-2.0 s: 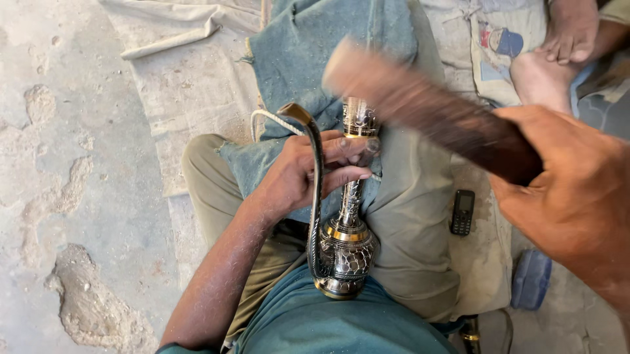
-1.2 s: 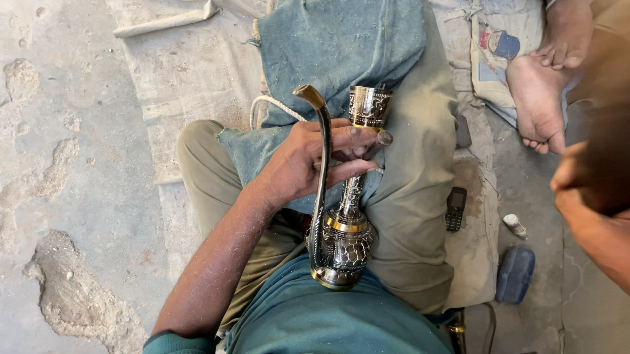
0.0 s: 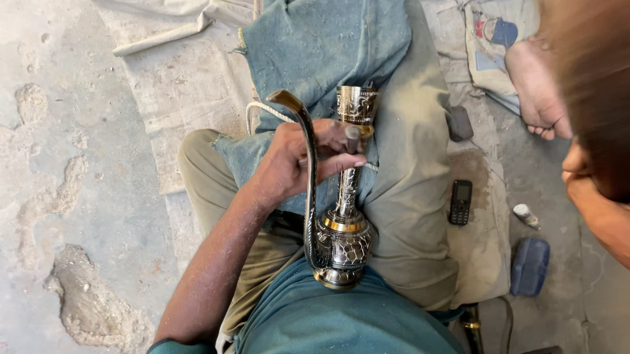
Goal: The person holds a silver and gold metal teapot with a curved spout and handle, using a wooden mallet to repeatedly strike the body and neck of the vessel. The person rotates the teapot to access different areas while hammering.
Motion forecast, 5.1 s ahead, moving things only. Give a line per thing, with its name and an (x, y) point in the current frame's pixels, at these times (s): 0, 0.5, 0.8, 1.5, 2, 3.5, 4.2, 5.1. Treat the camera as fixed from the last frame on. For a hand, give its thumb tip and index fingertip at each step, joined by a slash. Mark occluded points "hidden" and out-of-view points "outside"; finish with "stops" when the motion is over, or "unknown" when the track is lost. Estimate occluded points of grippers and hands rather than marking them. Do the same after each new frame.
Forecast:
wooden mallet stick: (596, 93) (483, 160) (478, 164) (474, 166) (469, 161) (480, 149) (509, 126) (461, 227)
small steel chisel: (352, 140) (363, 141) (365, 153) (363, 153) (362, 154) (367, 150) hidden (404, 159)
left hand: (361, 165)/(360, 137) (365, 167)/(365, 140) (370, 171)/(364, 147) (366, 169)/(365, 145) (367, 168)/(366, 145) (368, 166)/(367, 140) (312, 163)/(305, 149) (389, 166)/(421, 149)
right hand: (564, 179)/(576, 168) (562, 189)/(549, 155) (568, 203)/(555, 163) (556, 195)/(545, 160) (545, 188)/(545, 158) (555, 178)/(551, 143) (516, 185)/(522, 162) (433, 279)/(438, 245)

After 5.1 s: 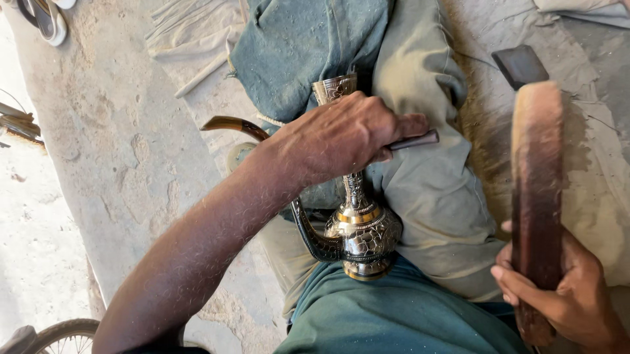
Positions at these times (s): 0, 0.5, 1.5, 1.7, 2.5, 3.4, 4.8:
wooden mallet stick: (537, 206) (543, 206) (551, 194) (566, 180) (547, 123) (567, 113) (502, 123)
small steel chisel: (411, 141) (410, 152) (410, 137) (398, 118) (385, 108) (382, 108) (380, 116)
left hand: (395, 153)/(432, 125) (391, 167)/(432, 142) (388, 148)/(426, 116) (383, 132)/(407, 95) (373, 131)/(391, 91) (375, 129)/(384, 92) (368, 135)/(380, 100)
right hand: (499, 273)/(505, 231) (495, 276)/(505, 240) (503, 245)/(518, 218) (488, 250)/(508, 224) (500, 187)/(516, 155) (498, 177)/(517, 155) (472, 196)/(492, 183)

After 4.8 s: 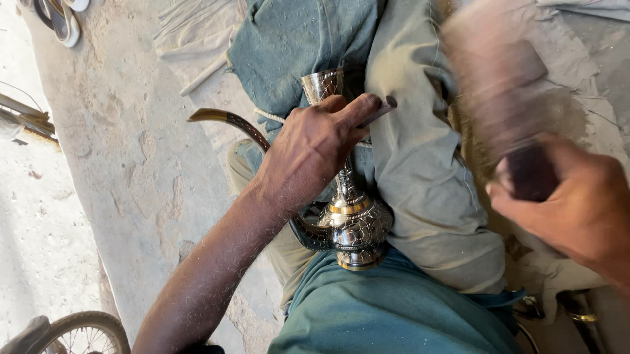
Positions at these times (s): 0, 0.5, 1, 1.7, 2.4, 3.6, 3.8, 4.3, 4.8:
wooden mallet stick: (507, 113) (589, 133) (525, 131) (531, 187) (524, 184) (557, 124) outside (582, 145) outside
engraved silver and gold teapot: (346, 195) (349, 195) (350, 197) (338, 205) (359, 207) (359, 205) (356, 205) (357, 210) (357, 213)
small steel chisel: (377, 113) (382, 115) (385, 121) (196, 271) (321, 138) (334, 132) (344, 148) (361, 152) (363, 152)
left hand: (366, 132)/(376, 97) (368, 134)/(379, 97) (368, 138)/(379, 106) (257, 209)/(244, 188) (334, 166)/(330, 148) (349, 165)/(349, 139) (348, 173)/(350, 147) (358, 181)/(363, 140) (359, 181)/(362, 137)
right hand: (479, 190)/(500, 175) (491, 199)/(510, 185) (492, 211)/(512, 197) (475, 238)/(489, 226) (487, 227)/(499, 211) (514, 221)/(535, 187) (556, 212)/(579, 167) (582, 209)/(584, 137) (615, 190)/(629, 142)

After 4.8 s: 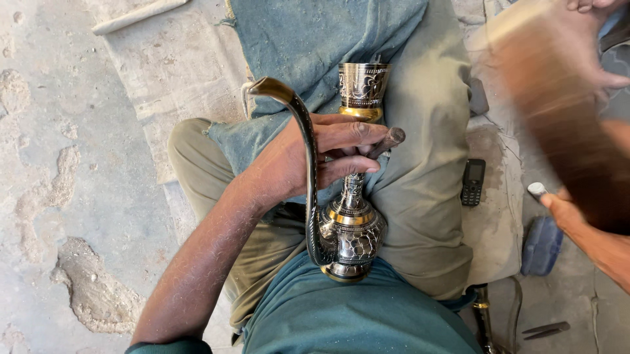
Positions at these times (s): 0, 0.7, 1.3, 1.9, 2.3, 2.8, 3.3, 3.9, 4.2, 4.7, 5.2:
wooden mallet stick: (561, 123) (610, 117) (529, 130) (617, 154) (514, 147) (617, 103) (620, 132) (523, 124) (589, 103) (576, 101) (534, 113)
right hand: (533, 205)/(544, 172) (531, 197)/(536, 165) (527, 185)/(540, 146) (536, 183)/(546, 157) (532, 184)/(543, 149) (530, 181)/(546, 128) (537, 179)/(551, 170) (541, 179)/(557, 141) (548, 196)/(553, 187) (542, 183)/(546, 169) (537, 179)/(533, 180)

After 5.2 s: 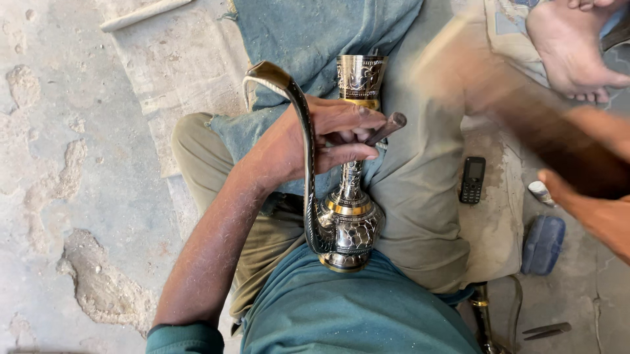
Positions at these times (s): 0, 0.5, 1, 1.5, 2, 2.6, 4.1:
wooden mallet stick: (527, 116) (576, 106) (589, 103) (514, 138) (527, 138) (579, 159) (534, 117)
small steel chisel: (385, 130) (384, 134) (383, 137) (383, 140) (383, 140) (386, 146) (388, 137)
left hand: (373, 161)/(382, 118) (372, 163)/(383, 122) (372, 167)/(383, 127) (372, 168)/(386, 131) (373, 166)/(381, 134) (378, 174)/(393, 136) (379, 169)/(388, 131)
right hand: (528, 179)/(524, 181) (576, 181)/(565, 183) (576, 192)/(545, 185) (546, 185)/(553, 142) (534, 190)/(540, 147) (513, 221)/(525, 214) (516, 195)/(531, 178)

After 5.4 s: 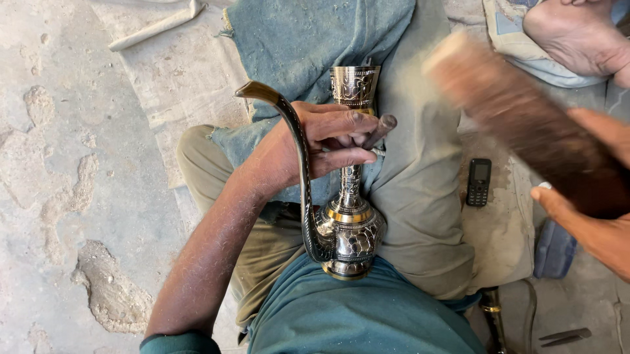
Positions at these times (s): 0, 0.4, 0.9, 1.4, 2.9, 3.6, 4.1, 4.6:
wooden mallet stick: (532, 128) (557, 114) (580, 108) (601, 107) (576, 88) (493, 132) (603, 113) (604, 151)
right hand: (532, 189)/(536, 154) (536, 187)/(521, 141) (524, 176)/(519, 133) (545, 172)/(551, 150) (526, 156)/(538, 100) (523, 170)/(542, 139) (536, 162)/(555, 161) (533, 162)/(546, 165)

